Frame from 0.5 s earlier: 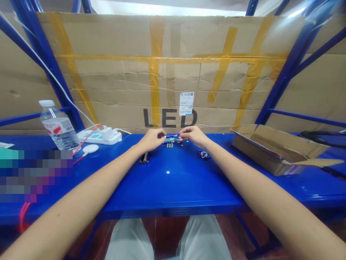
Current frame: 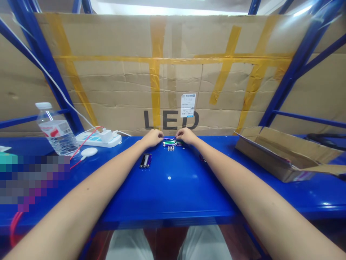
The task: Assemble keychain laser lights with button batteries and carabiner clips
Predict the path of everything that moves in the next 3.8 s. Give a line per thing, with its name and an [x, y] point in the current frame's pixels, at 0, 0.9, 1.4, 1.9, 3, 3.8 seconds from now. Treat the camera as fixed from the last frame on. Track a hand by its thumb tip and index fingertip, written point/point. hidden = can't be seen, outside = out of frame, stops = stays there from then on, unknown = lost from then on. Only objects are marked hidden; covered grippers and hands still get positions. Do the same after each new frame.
blue-purple keychain laser light: [149, 160] [149, 160] [149, 160] [150, 160] [187, 157] [189, 157]
left hand: [162, 139]/[164, 139] [158, 140]/[166, 138] [149, 152]/[153, 152] [150, 153]/[153, 154] [151, 160]/[150, 159] [160, 157]/[156, 157]
right hand: [177, 138]/[175, 138] [182, 138]/[177, 139] [184, 139]/[179, 141] [156, 167]/[149, 159] [187, 156]/[185, 157] [190, 157]/[187, 157]

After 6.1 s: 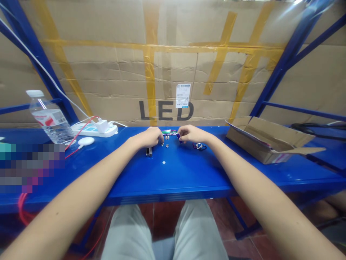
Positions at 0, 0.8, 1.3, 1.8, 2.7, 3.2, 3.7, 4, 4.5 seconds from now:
silver button battery: [163, 143] [162, 140] [164, 136] [174, 133] hidden hidden hidden hidden hidden
silver button battery: hidden [162, 145] [162, 145] [162, 145] [162, 145] [162, 144] [163, 141] [174, 135] [173, 135]
left hand: [156, 140]/[164, 144] [158, 142]/[160, 145] [162, 137]/[165, 138] [174, 135]/[176, 135] [164, 139]/[166, 141] [161, 145]/[161, 145] [162, 144]/[162, 145] [173, 135]/[175, 136] [169, 134]/[174, 135]

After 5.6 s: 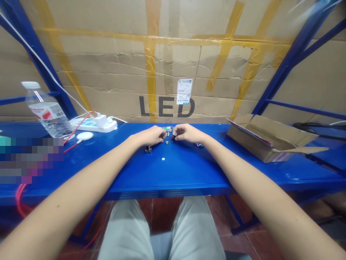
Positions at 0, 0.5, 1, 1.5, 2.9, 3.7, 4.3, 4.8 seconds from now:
blue-purple keychain laser light: [175, 135] [175, 135] [175, 135] [173, 135] [173, 127] [173, 130] stops
small silver laser cap: [167, 142] [167, 142] [167, 142] [167, 142] [170, 126] [171, 130] hidden hidden
silver button battery: [164, 139] [173, 131] [173, 135] hidden hidden hidden hidden hidden
left hand: [160, 140]/[163, 142] [171, 131]/[173, 132] [172, 135]/[175, 136] [172, 131]/[172, 130] [173, 128]/[172, 127] [176, 130]/[172, 130] [171, 130]/[170, 133] [171, 127]/[172, 130]
right hand: [176, 139]/[175, 136] [176, 139]/[174, 136] [176, 139]/[173, 136] [172, 140]/[172, 133] [174, 126]/[177, 126] [176, 130]/[178, 136] [175, 131]/[177, 137] [173, 131]/[178, 137]

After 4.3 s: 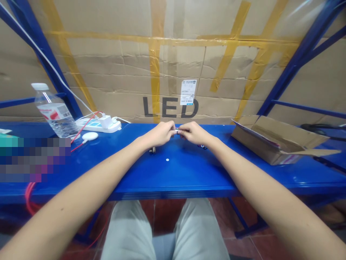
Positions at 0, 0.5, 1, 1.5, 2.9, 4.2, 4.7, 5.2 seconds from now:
blue-purple keychain laser light: [177, 132] [176, 131] [177, 130] [176, 131] [177, 129] [175, 130] [173, 128] [172, 126]
small carabiner clip: [202, 146] [202, 146] [202, 146] [202, 146] [202, 146] [182, 130] [177, 128] [178, 126]
left hand: [175, 131]/[174, 133] [175, 128]/[176, 131] [177, 128]/[178, 130] [176, 132]/[176, 132] [177, 129]/[179, 131] [178, 132]/[180, 130] [176, 129]/[176, 131] [175, 127]/[176, 125]
right hand: [179, 132]/[181, 138] [177, 132]/[182, 138] [178, 130]/[183, 136] [178, 131]/[183, 138] [179, 130]/[183, 136] [179, 133]/[181, 132] [178, 131]/[176, 134] [180, 129]/[174, 131]

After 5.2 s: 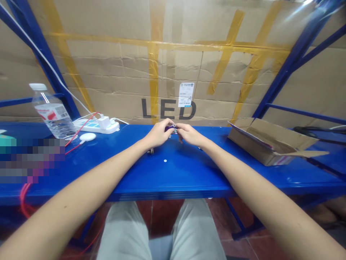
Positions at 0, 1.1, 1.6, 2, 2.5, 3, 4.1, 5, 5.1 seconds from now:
small carabiner clip: [176, 127] [177, 129] [178, 133] [178, 138] hidden hidden hidden hidden hidden
left hand: [173, 129]/[174, 127] [173, 130]/[176, 129] [169, 124]/[170, 121] [174, 126]/[175, 123] [155, 104]/[171, 113] [153, 106]/[171, 112] [154, 107]/[172, 115] stops

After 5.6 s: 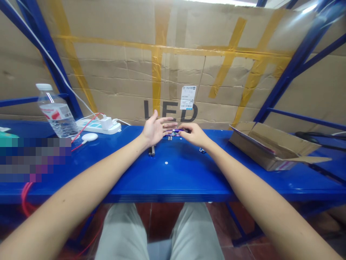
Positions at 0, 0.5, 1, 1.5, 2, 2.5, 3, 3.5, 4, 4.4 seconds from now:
blue-purple keychain laser light: [177, 131] [177, 131] [178, 131] [177, 130] [174, 130] [169, 127] stops
silver keychain laser light: [153, 150] [153, 150] [153, 150] [153, 150] [153, 150] [153, 150] [153, 150] [153, 150] [154, 148] [163, 149]
left hand: [156, 108]/[174, 117] [157, 108]/[175, 118] [170, 116]/[174, 123] [172, 130]/[172, 129] [168, 130]/[168, 128] [164, 126]/[164, 126] [163, 128]/[165, 131] [154, 133]/[155, 135] [152, 140]/[155, 142] [153, 144]/[155, 145]
right hand: [180, 133]/[175, 132] [180, 133]/[175, 132] [181, 132]/[177, 133] [182, 133]/[178, 128] [183, 134]/[184, 132] [178, 125]/[175, 126] [178, 130]/[176, 131] [181, 130]/[178, 132] [154, 153]/[153, 155] [161, 152]/[163, 153]

